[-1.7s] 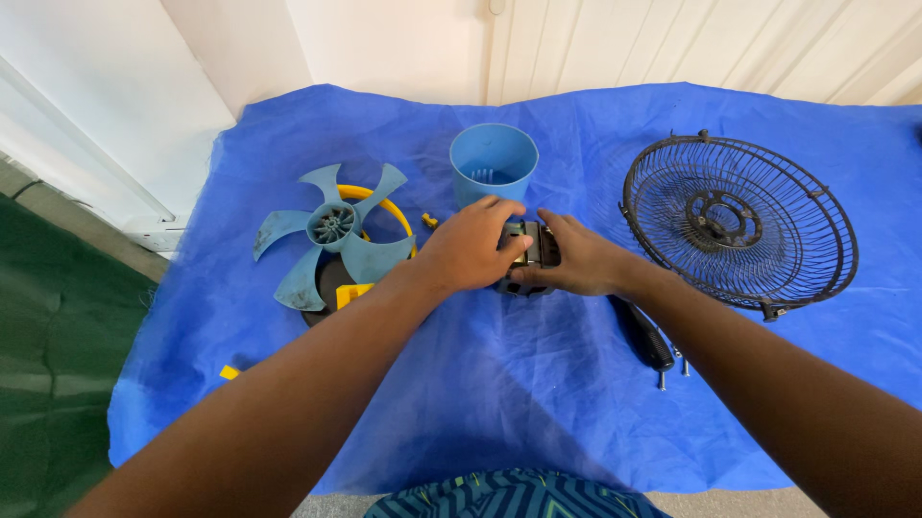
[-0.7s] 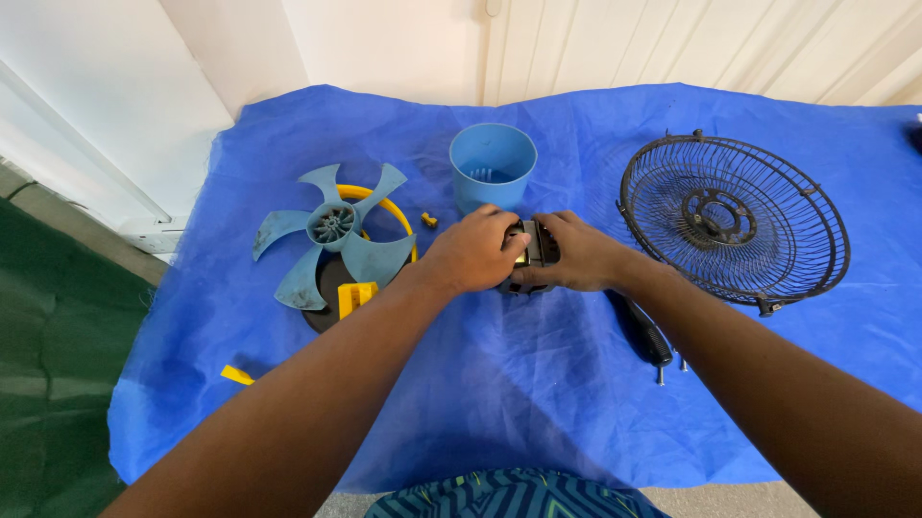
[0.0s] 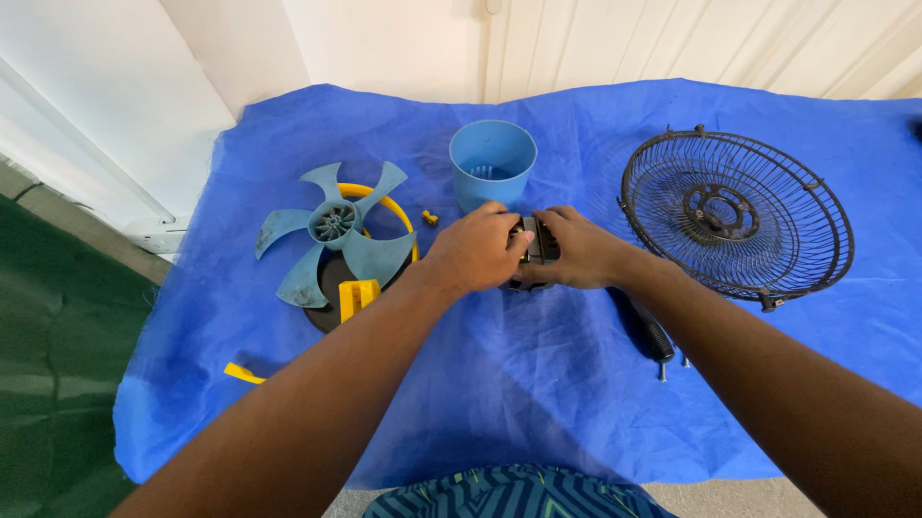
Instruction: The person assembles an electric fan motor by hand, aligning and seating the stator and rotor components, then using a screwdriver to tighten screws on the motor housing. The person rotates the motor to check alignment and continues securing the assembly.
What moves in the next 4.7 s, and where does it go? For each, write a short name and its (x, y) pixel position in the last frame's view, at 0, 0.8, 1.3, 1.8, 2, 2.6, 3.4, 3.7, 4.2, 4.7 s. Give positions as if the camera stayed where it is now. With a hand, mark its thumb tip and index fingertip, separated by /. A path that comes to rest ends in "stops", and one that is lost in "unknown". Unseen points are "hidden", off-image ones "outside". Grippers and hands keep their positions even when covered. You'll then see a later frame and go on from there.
metal fan motor: (532, 249) (536, 252) (534, 249) (558, 253) (566, 252) (557, 288) (551, 293) (559, 301) (565, 303) (568, 301)
left hand: (528, 235)/(516, 232) (533, 235)/(521, 239) (524, 256)/(493, 211) (534, 286)/(531, 226) (540, 281)/(547, 192) (536, 329)/(532, 253) (519, 346)/(504, 248) (519, 341)/(564, 233) (533, 341)/(582, 267) (542, 352)/(583, 260)
right hand: (518, 278)/(535, 212) (520, 284)/(542, 212) (530, 290)/(548, 222) (547, 268)/(556, 230) (550, 262)/(572, 226) (522, 308)/(561, 258) (517, 323)/(587, 260) (647, 351)/(668, 332) (681, 359)/(681, 338) (682, 360)/(683, 351)

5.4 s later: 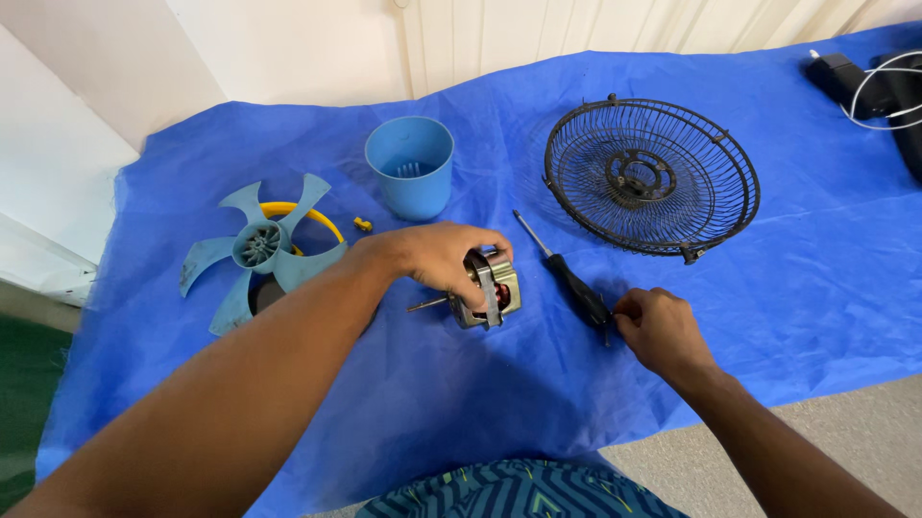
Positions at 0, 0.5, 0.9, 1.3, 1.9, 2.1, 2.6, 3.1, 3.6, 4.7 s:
metal fan motor: (486, 288) (483, 270) (496, 264) (507, 251) stops
long silver bolt: (626, 320) (626, 320) (626, 320) (632, 319) (574, 267) (553, 264) (475, 230) (465, 231) (468, 235) (471, 235)
small metal nut: hidden hidden hidden hidden hidden (563, 263) (511, 234) (508, 223) (498, 232) (498, 232)
left hand: (474, 306)/(504, 262) (476, 279)/(518, 251) (490, 263)/(518, 233) (566, 264)/(585, 227) (585, 283)/(586, 256) (552, 267)/(555, 250) (464, 227)/(468, 218) (450, 224)/(449, 216) (457, 226)/(456, 224) (455, 231)/(470, 220)
right hand: (620, 318)/(620, 308) (618, 322)/(621, 312) (639, 318)/(629, 309) (634, 326)/(634, 310) (577, 272)/(571, 266) (561, 265)/(558, 263) (518, 237)/(512, 233) (506, 224)/(507, 222) (498, 231)/(497, 234) (496, 232)/(498, 237)

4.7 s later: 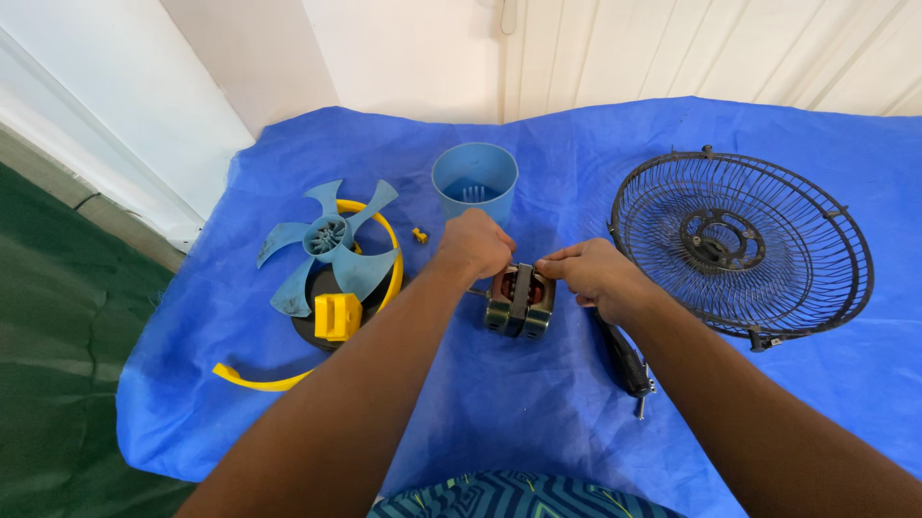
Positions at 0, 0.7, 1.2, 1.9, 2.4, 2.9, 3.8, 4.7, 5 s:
long silver bolt: (513, 263) (516, 262) (518, 264) (532, 269) (527, 267) (527, 268) (524, 275) (517, 273) (514, 275)
left hand: (499, 256)/(516, 248) (500, 258)/(516, 245) (508, 258)/(514, 244) (509, 260)/(522, 247) (512, 278)/(526, 253) (511, 281)/(526, 253) (508, 290)/(522, 265) (496, 287)/(516, 263) (494, 286)/(512, 262)
right hand: (538, 264)/(541, 270) (542, 262)/(538, 268) (544, 259)/(544, 269) (560, 276)/(554, 275) (555, 274)/(545, 269) (549, 277)/(544, 273) (539, 269)/(541, 274) (538, 270)/(543, 277) (546, 277)/(542, 277)

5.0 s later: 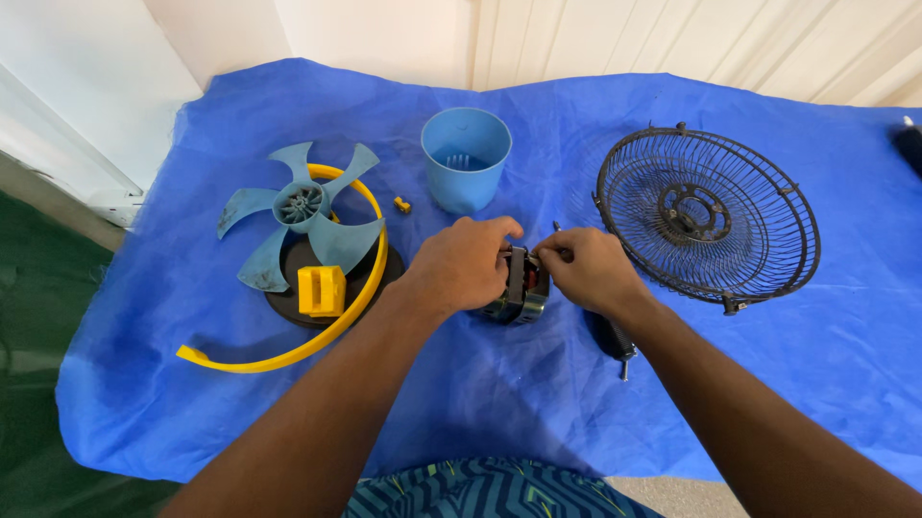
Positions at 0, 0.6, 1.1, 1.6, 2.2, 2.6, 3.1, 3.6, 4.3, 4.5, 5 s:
long silver bolt: (516, 250) (516, 254) (513, 256) hidden hidden hidden (500, 265) stops
left hand: (498, 261)/(515, 237) (493, 261)/(518, 237) (490, 258)/(514, 237) (471, 237)/(485, 231) (468, 263)/(500, 267) (472, 241)/(486, 239) (491, 262)/(494, 260) (499, 267)/(499, 265) stops
right hand: (546, 252)/(539, 252) (551, 260)/(539, 253) (544, 254)/(534, 254) (540, 267)/(516, 253) (542, 276)/(521, 269) (540, 274)/(537, 268) (548, 264)/(540, 267) (536, 269)/(534, 272) stops

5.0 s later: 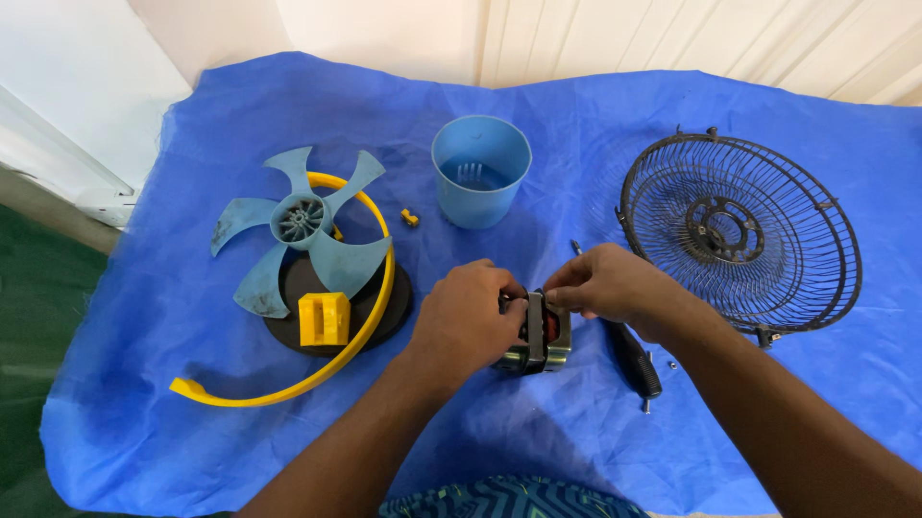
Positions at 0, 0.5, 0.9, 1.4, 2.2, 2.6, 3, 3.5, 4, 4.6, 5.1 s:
right hand: (552, 299)/(547, 299) (553, 295)/(554, 289) (557, 300)/(551, 292) (553, 293)/(551, 291) (554, 291)/(554, 288) (552, 289)/(554, 283) (552, 290)/(551, 282) (556, 294)/(553, 281) (552, 290)/(555, 286) stops

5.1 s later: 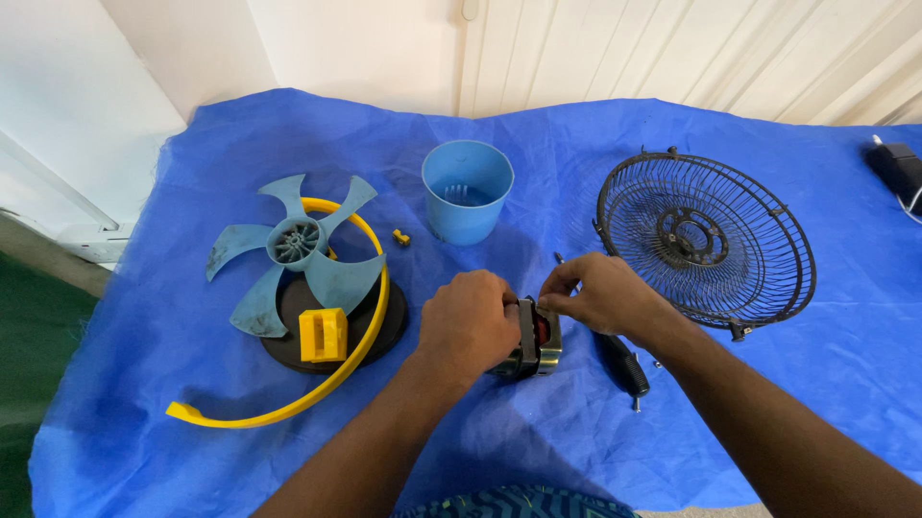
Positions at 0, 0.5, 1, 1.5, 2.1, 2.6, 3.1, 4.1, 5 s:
right hand: (546, 304)/(546, 299) (542, 302)/(542, 297) (539, 295)/(542, 296) (553, 280)/(543, 297) (561, 273)/(541, 305) (565, 278)/(544, 300) (557, 282)/(543, 299) (552, 284)/(544, 311) (544, 293)/(545, 331)

